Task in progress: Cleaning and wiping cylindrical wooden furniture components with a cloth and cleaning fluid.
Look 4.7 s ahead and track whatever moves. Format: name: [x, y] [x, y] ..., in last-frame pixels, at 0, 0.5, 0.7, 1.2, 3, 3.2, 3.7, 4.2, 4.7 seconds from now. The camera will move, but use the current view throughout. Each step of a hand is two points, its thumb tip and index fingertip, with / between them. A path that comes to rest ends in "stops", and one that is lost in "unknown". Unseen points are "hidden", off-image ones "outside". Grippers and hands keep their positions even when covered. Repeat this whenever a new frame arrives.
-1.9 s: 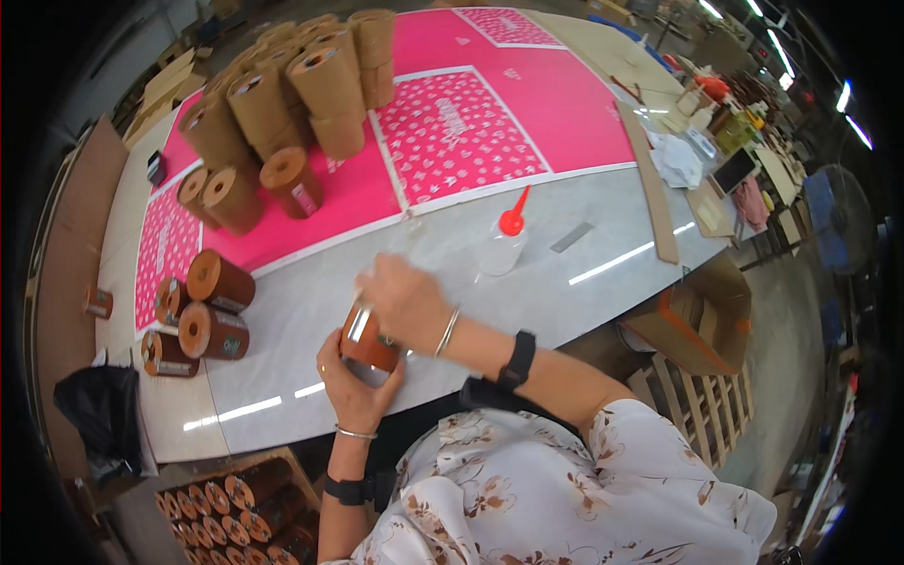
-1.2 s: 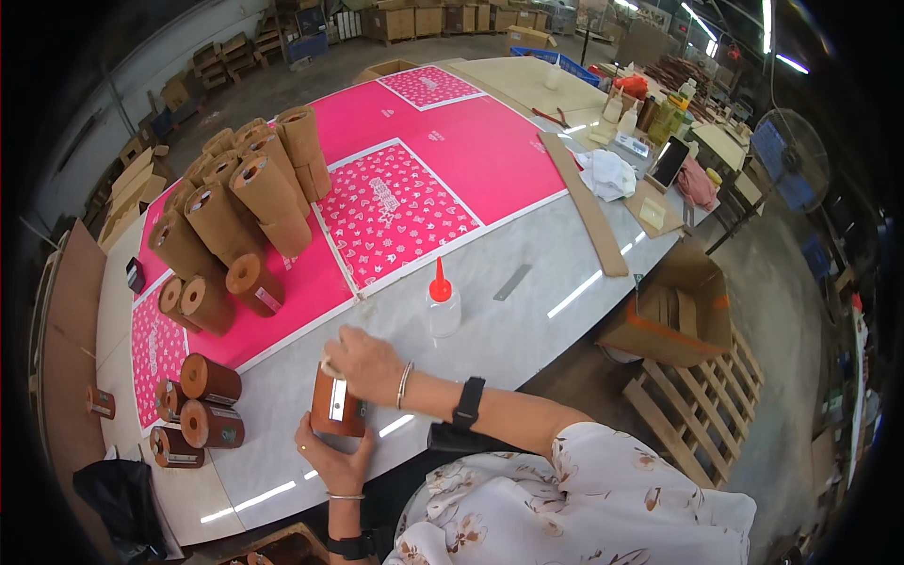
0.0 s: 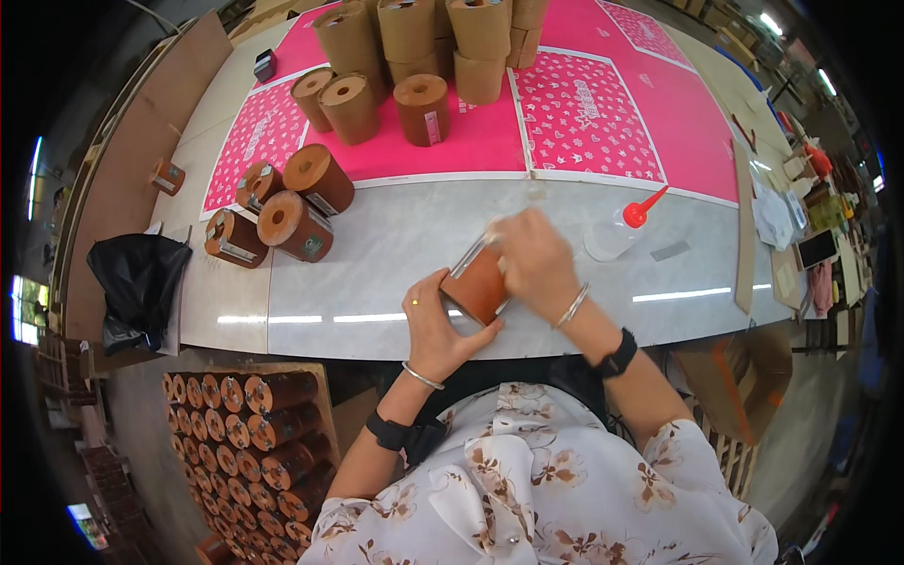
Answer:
brown wooden cylinder with metal brackets: [477, 281] [481, 270] [486, 273] [510, 272] [512, 272] [498, 286] [454, 275] [471, 268] [481, 268]
small off-white cloth: [493, 234] [474, 264] [481, 244] [534, 210] [478, 283] [493, 271] [558, 252] [478, 234] [477, 280]
left hand: [491, 322]/[445, 267] [493, 321]/[454, 266] [500, 320]/[452, 267] [515, 320]/[479, 264] [497, 330]/[468, 277] [500, 330]/[470, 276] [471, 306]/[430, 235] [493, 303]/[452, 247] [496, 299]/[461, 252]
right hand: [496, 246]/[495, 234] [479, 267]/[477, 255] [490, 248]/[490, 236] [538, 215]/[538, 206] [505, 273]/[505, 263] [509, 268]/[504, 256] [557, 245]/[558, 238] [484, 239]/[487, 226] [476, 294]/[468, 283]

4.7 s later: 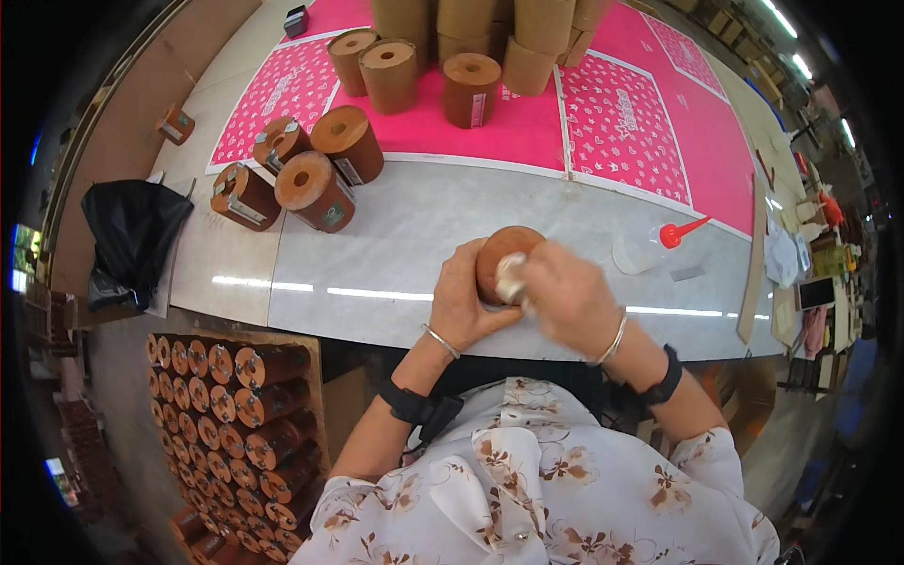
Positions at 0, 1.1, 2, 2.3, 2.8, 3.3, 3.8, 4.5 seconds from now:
brown wooden cylinder with metal brackets: [508, 263] [508, 256] [526, 242] [519, 231] [258, 354] [198, 527] [203, 528] [191, 528]
small off-white cloth: [511, 277] [469, 282] [574, 304] [592, 294] [591, 276] [605, 277] [628, 256] [599, 296]
left hand: [519, 297]/[490, 243] [504, 300]/[484, 252] [534, 287]/[501, 226] [534, 270]/[488, 200] [301, 366]/[238, 336] [200, 514]/[201, 542] [201, 517]/[210, 545] [181, 523]/[182, 547]
right hand: [507, 290]/[503, 279] [476, 302]/[460, 282] [584, 297]/[573, 288] [597, 283]/[590, 272] [599, 266]/[593, 254] [617, 284]/[609, 264] [626, 257]/[632, 247] [606, 286]/[602, 279]

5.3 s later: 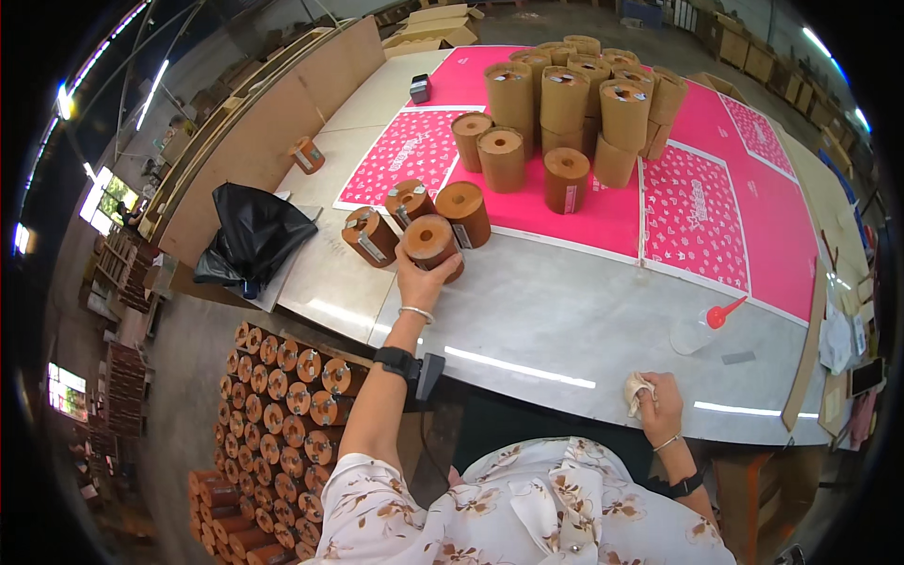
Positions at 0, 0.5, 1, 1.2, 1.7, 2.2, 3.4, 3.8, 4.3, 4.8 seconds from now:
brown wooden cylinder with metal brackets: [431, 249] [579, 334] [578, 340] [581, 333] [579, 329] [583, 336] [527, 313] [530, 315] [575, 337] [578, 338]
small off-white cloth: [637, 393] [552, 353] [573, 303] [571, 345] [552, 339] [596, 306] hidden hidden hidden [600, 301]
left hand: [461, 257]/[416, 233] [582, 370]/[564, 312] [592, 370]/[569, 312] [595, 370]/[572, 311] [587, 370]/[571, 314] [595, 369]/[573, 310] [525, 327]/[506, 298] [524, 336]/[506, 300] [560, 367]/[539, 322] [575, 378]/[543, 327]
right hand: [644, 388]/[645, 375] [563, 358]/[555, 341] [579, 306]/[576, 289] [573, 353]/[572, 339] [554, 338]/[555, 323] [599, 310]/[603, 303] [524, 325]/[531, 318] [533, 312]/[544, 305] [534, 339]/[541, 327] [602, 295]/[613, 294]

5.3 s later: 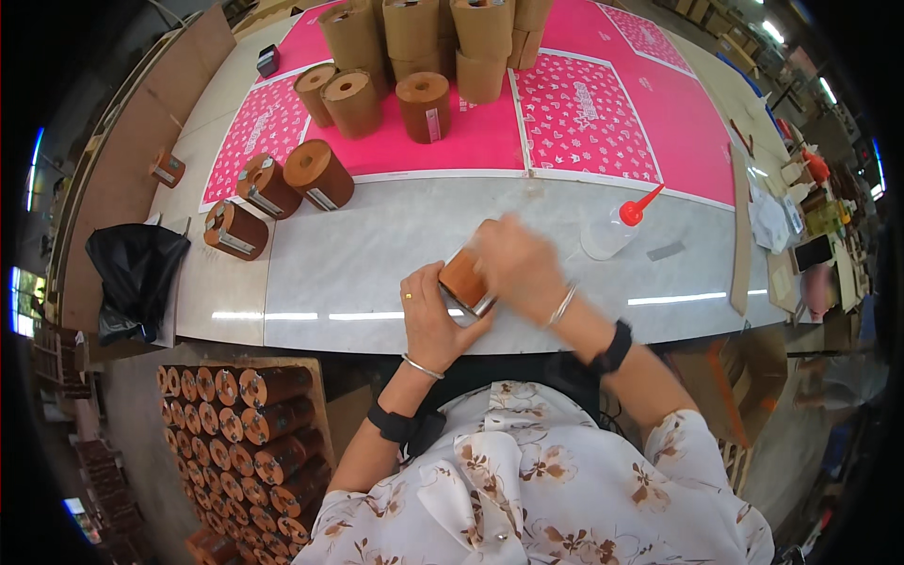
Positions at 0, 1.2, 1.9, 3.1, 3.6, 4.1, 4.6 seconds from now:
brown wooden cylinder with metal brackets: [475, 271] [499, 264] [503, 262] [514, 263] [509, 275] [498, 276] [505, 262]
small off-white cloth: [479, 251] [447, 281] [452, 285] [466, 276] [525, 229] [519, 224] [460, 283]
left hand: [487, 308]/[444, 262] [489, 316]/[453, 268] [496, 307]/[456, 264] [502, 320]/[465, 271] [500, 320]/[469, 270] [490, 324]/[455, 265] [491, 318]/[466, 266]
right hand: [475, 249]/[482, 243] [453, 286]/[459, 282] [456, 306]/[460, 299] [475, 265]/[486, 261] [526, 226]/[531, 229] [518, 222]/[531, 226] [466, 287]/[477, 288]

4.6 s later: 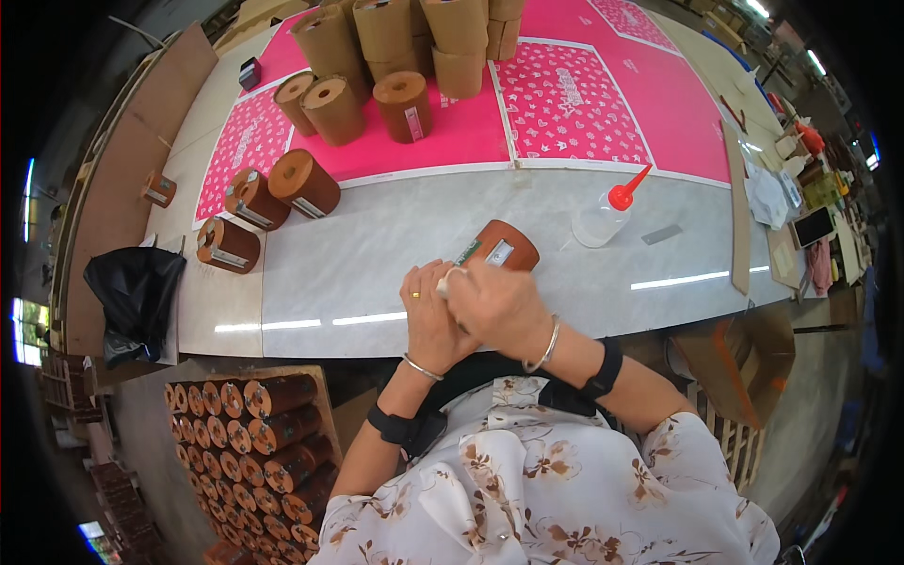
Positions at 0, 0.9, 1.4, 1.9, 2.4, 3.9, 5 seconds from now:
brown wooden cylinder with metal brackets: [497, 257] [508, 290] [499, 281] [452, 276] stops
small off-white cloth: [451, 281] [521, 240] [523, 229] [500, 256] [431, 243] [446, 262] [536, 242]
left hand: [487, 314]/[457, 264] [518, 340]/[477, 276] [492, 322]/[464, 268] [482, 304]/[418, 227] [489, 306]/[438, 249] stops
right hand: [457, 285]/[469, 285] [515, 229]/[532, 233] [520, 215]/[530, 215] [498, 242]/[497, 246] [433, 241]/[440, 236] [457, 267]/[463, 259] [532, 233]/[547, 229]

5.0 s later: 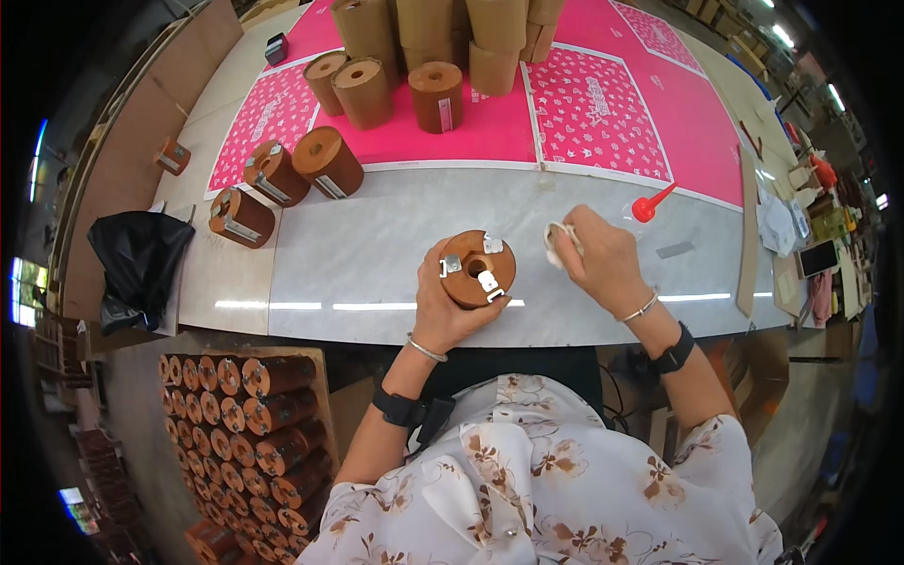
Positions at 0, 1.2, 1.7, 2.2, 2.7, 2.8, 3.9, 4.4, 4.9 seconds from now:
brown wooden cylinder with metal brackets: [476, 270] [476, 268] [478, 269] [475, 269] [475, 267] [474, 269] [495, 251] [282, 411] [237, 554]
small off-white cloth: [559, 244] [528, 297] [530, 306] [528, 310] [535, 312] [543, 310] [559, 295] [559, 276] [584, 257]
left hand: [505, 302]/[456, 239] [476, 308]/[454, 253] [480, 307]/[452, 249] [479, 309]/[465, 254] [486, 309]/[445, 241] [484, 307]/[440, 242] [518, 291]/[463, 245] [313, 428]/[260, 418] [247, 549]/[219, 550]
right hand: [556, 235]/[570, 233] [523, 284]/[512, 242] [524, 300]/[512, 250] [526, 304]/[515, 253] [527, 307]/[519, 251] [534, 306]/[530, 250] [556, 287]/[549, 258] [556, 263]/[550, 243] [583, 241]/[578, 221]

